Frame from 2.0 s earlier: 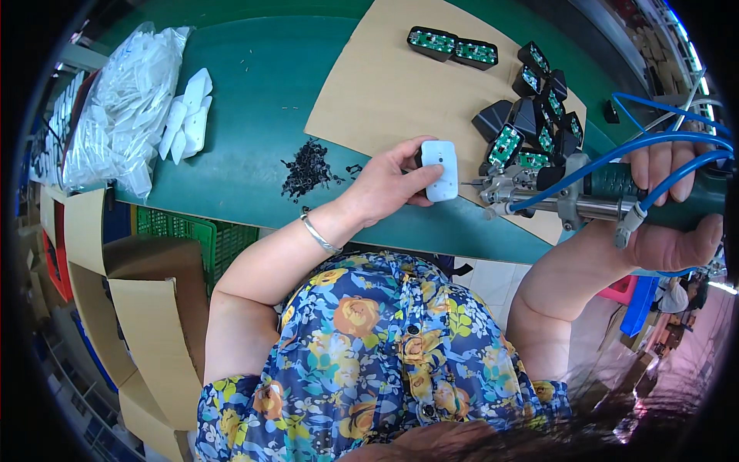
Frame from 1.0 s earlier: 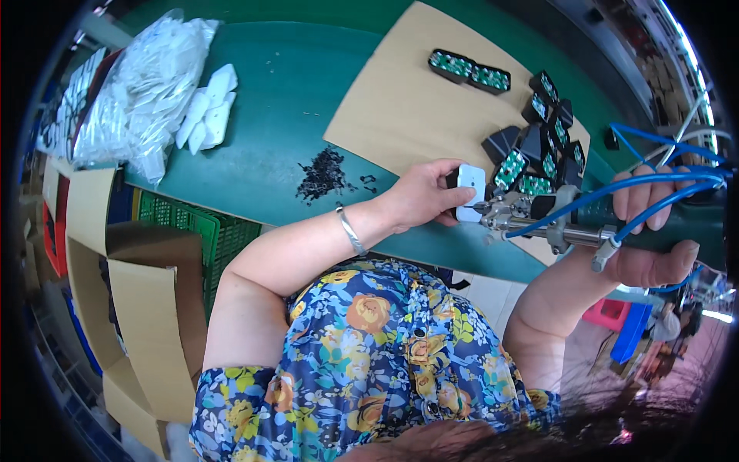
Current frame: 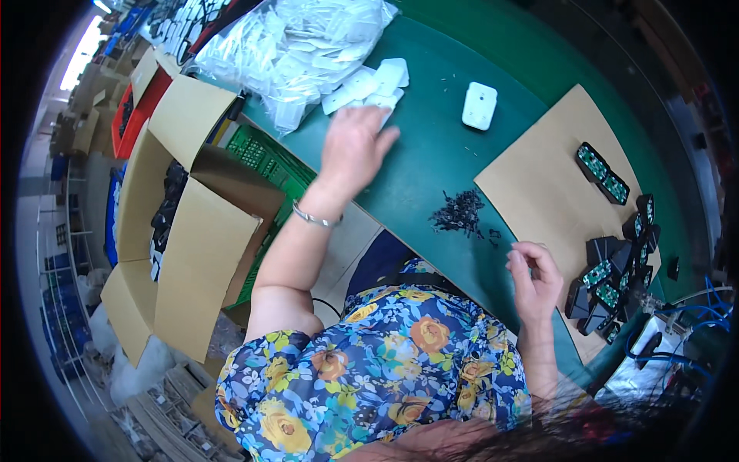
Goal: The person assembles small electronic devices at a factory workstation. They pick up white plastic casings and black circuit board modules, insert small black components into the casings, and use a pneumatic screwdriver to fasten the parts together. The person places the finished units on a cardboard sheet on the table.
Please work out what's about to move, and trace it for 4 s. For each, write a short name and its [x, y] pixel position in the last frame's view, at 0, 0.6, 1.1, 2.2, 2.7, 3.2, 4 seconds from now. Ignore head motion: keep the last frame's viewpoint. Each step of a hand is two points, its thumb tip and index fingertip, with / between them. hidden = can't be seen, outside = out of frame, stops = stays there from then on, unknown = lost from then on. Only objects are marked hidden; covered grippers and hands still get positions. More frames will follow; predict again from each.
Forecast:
white plastic cover: hidden [373, 86] [465, 210] [499, 261] [499, 258] [500, 265] [501, 265]
small black plastic component: hidden [507, 242] [496, 250] [504, 269] stops
left hand: [393, 131]/[389, 111] [402, 70]/[387, 64] [457, 186]/[461, 189] [499, 270]/[504, 258] [499, 261]/[502, 250] [498, 262]/[509, 253] [501, 263]/[510, 254]
right hand: [514, 258]/[515, 251] [516, 257]/[519, 250] [502, 256]/[508, 252] [504, 280]/[511, 278] [507, 277]/[513, 272] [511, 284]/[518, 278] [515, 283]/[518, 276]

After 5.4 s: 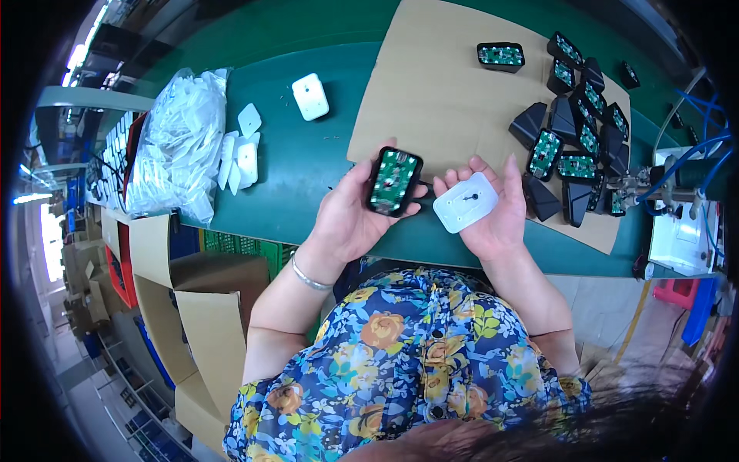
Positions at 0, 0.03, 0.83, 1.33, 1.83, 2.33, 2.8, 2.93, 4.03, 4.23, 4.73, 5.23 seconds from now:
green pneumatic screwdriver: [699, 176] [699, 176] [699, 176] [699, 176] [699, 176] [699, 176] [706, 125] [687, 140] [623, 219] [624, 218] [621, 220] [620, 230]
white plastic cover: [465, 202] [466, 201] [472, 210] hidden hidden hidden [472, 224] [463, 224] [473, 229] [472, 231] [473, 234] [475, 240]
black circuit board module: [394, 181] [393, 185] [458, 197] [456, 198] [455, 201] [457, 210] [456, 214] [449, 217] [462, 220] [461, 221] [462, 225] [463, 230]
left hand: [396, 173]/[397, 141] [398, 179]/[395, 141] [458, 221]/[463, 177] [457, 221]/[455, 173] [457, 220]/[455, 174] [456, 232]/[452, 172] [466, 226]/[478, 194] [464, 226]/[475, 198] [474, 235]/[486, 201] [474, 238]/[486, 204] [476, 238]/[488, 209] [476, 243]/[488, 220]
right hand: [516, 156]/[474, 162] [519, 157]/[474, 160] [516, 160]/[456, 148] [509, 161]/[454, 154] [498, 164]/[454, 159] [521, 185]/[464, 159] unknown

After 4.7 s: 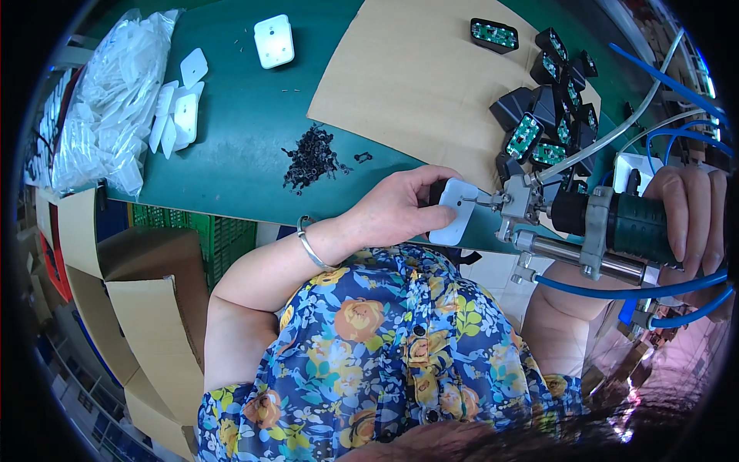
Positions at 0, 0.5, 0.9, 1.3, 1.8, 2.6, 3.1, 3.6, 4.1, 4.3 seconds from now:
green pneumatic screwdriver: [632, 224] [626, 231] [609, 228] [628, 229] [636, 236] [692, 207] [689, 210] [694, 217] [695, 246] [671, 286]
white plastic cover: [453, 213] [452, 219] [448, 214] [443, 192] [440, 196] hidden hidden hidden [440, 184] [440, 184]
black circuit board module: [438, 201] [437, 206] [432, 203] [423, 186] hidden hidden hidden hidden hidden hidden
left hand: [451, 216]/[462, 186] [451, 221]/[460, 197] [449, 216]/[457, 194] [435, 198]/[439, 162] [434, 205]/[441, 163] [427, 201]/[426, 196] [436, 211]/[435, 200] [441, 207]/[448, 202] [460, 231]/[465, 225] [465, 241]/[476, 221]
right hand: [699, 312]/[713, 233] [704, 313]/[718, 235] [700, 310]/[715, 229] [701, 313]/[716, 235] [699, 321]/[716, 240] [697, 325]/[708, 247] [693, 317]/[703, 237] [694, 322]/[706, 242] [697, 330]/[704, 214] [692, 327]/[706, 226]

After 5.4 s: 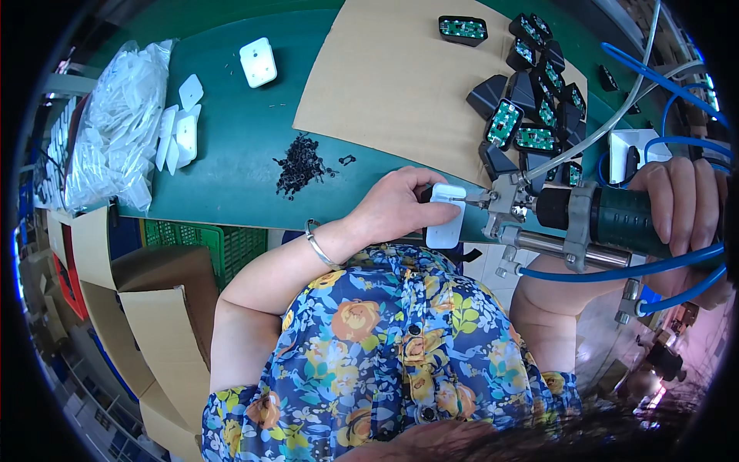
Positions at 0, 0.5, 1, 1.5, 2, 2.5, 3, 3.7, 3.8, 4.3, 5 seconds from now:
green pneumatic screwdriver: [618, 217] [609, 217] [637, 223] [629, 233] [615, 216] [635, 232] [631, 234] [664, 202] [677, 207] [635, 60] [635, 60]
white plastic cover: [446, 216] [446, 216] [425, 183] [449, 189] [447, 184] [459, 189] [459, 191] [368, 58] stops
black circuit board module: [427, 203] [427, 204] [405, 178] [429, 182] [428, 177] [440, 183] [439, 184] hidden hidden hidden hidden
black circuit board module: [539, 27] [539, 27] [539, 27] [539, 27] [539, 27] [539, 27] [539, 27] [539, 27] [539, 27] outside [513, 13]
left hand: [449, 215]/[446, 193] [448, 214]/[443, 196] [426, 181]/[429, 160] [443, 191]/[448, 166] [437, 186]/[439, 156] [454, 190]/[454, 164] [452, 191]/[454, 164] [359, 61]/[353, 37] [352, 58]/[341, 34] outside [481, 45]/[483, 14]

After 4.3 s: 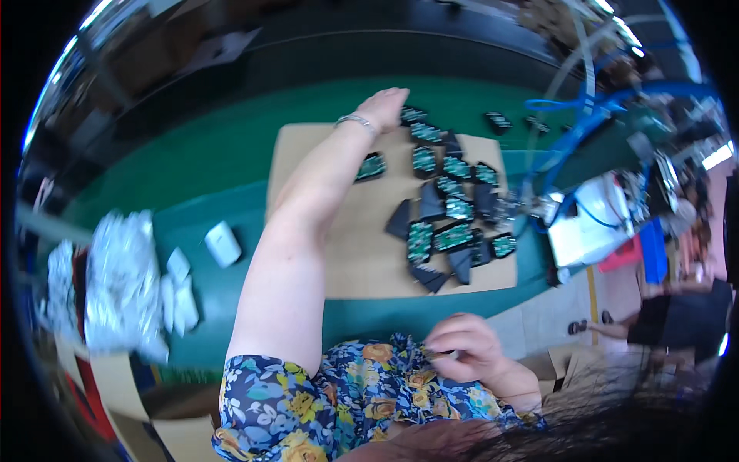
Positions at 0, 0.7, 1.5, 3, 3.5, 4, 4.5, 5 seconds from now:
white plastic cover: [178, 264] [178, 264] [178, 264] [178, 264] [178, 264] [185, 258] [172, 247] [283, 287]
black circuit board module: [411, 115] [389, 158] [372, 163] stops
small black plastic component: hidden hidden hidden hidden [324, 305] [347, 303] hidden hidden
left hand: [394, 117]/[405, 93] [389, 179]/[384, 148] [377, 175]/[367, 141] [289, 228]/[275, 206] [227, 244]/[214, 229] [189, 251]/[175, 249] [176, 245]/[167, 234] [273, 294]/[272, 259]
right hand: [430, 358]/[432, 348] [468, 343]/[468, 338] [500, 188]/[499, 173] [405, 328]/[404, 319] [333, 305]/[332, 299] [353, 309]/[350, 302] [367, 315]/[366, 308] [395, 304]/[396, 301]

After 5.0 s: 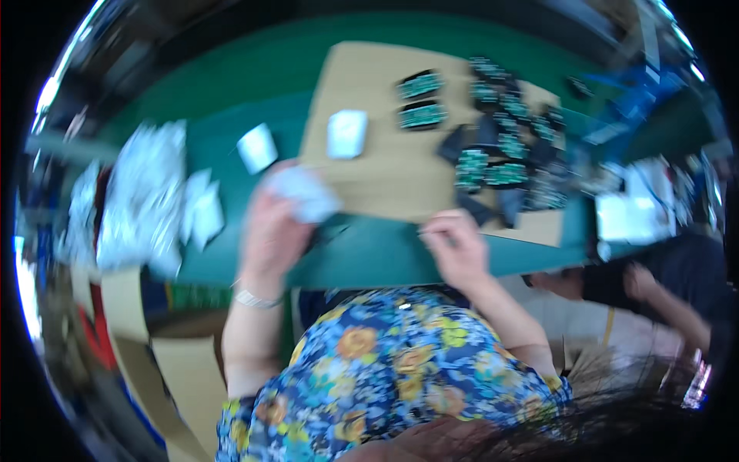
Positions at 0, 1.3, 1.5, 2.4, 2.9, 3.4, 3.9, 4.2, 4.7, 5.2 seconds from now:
white plastic cover: [304, 194] [402, 227] [403, 228] [419, 227] [453, 220] [462, 224] [427, 222] [437, 232] [430, 238] [422, 244]
black circuit board module: [420, 84] [420, 84] [420, 84] [420, 84] [420, 84] [423, 88] [389, 202] [421, 221] [416, 226] [408, 230]
small black plastic component: hidden [415, 227] [416, 229] [426, 228] [459, 218] [468, 221] [431, 218] hidden hidden hidden
left hand: [292, 200]/[297, 164] [402, 236]/[398, 207] [402, 239]/[399, 209] [416, 224]/[418, 205] [404, 162]/[397, 136] [424, 93]/[413, 76] [389, 185]/[394, 159] [427, 244]/[431, 194] [417, 256]/[418, 200] [419, 248]/[418, 201]
right hand: [426, 234]/[428, 230] [424, 238]/[425, 231] [425, 240]/[425, 234] [444, 230]/[459, 186] [492, 194]/[464, 191] [499, 195]/[471, 198] [476, 187]/[432, 186] [475, 191]/[417, 182] [477, 199]/[414, 181] [592, 278]/[591, 219]

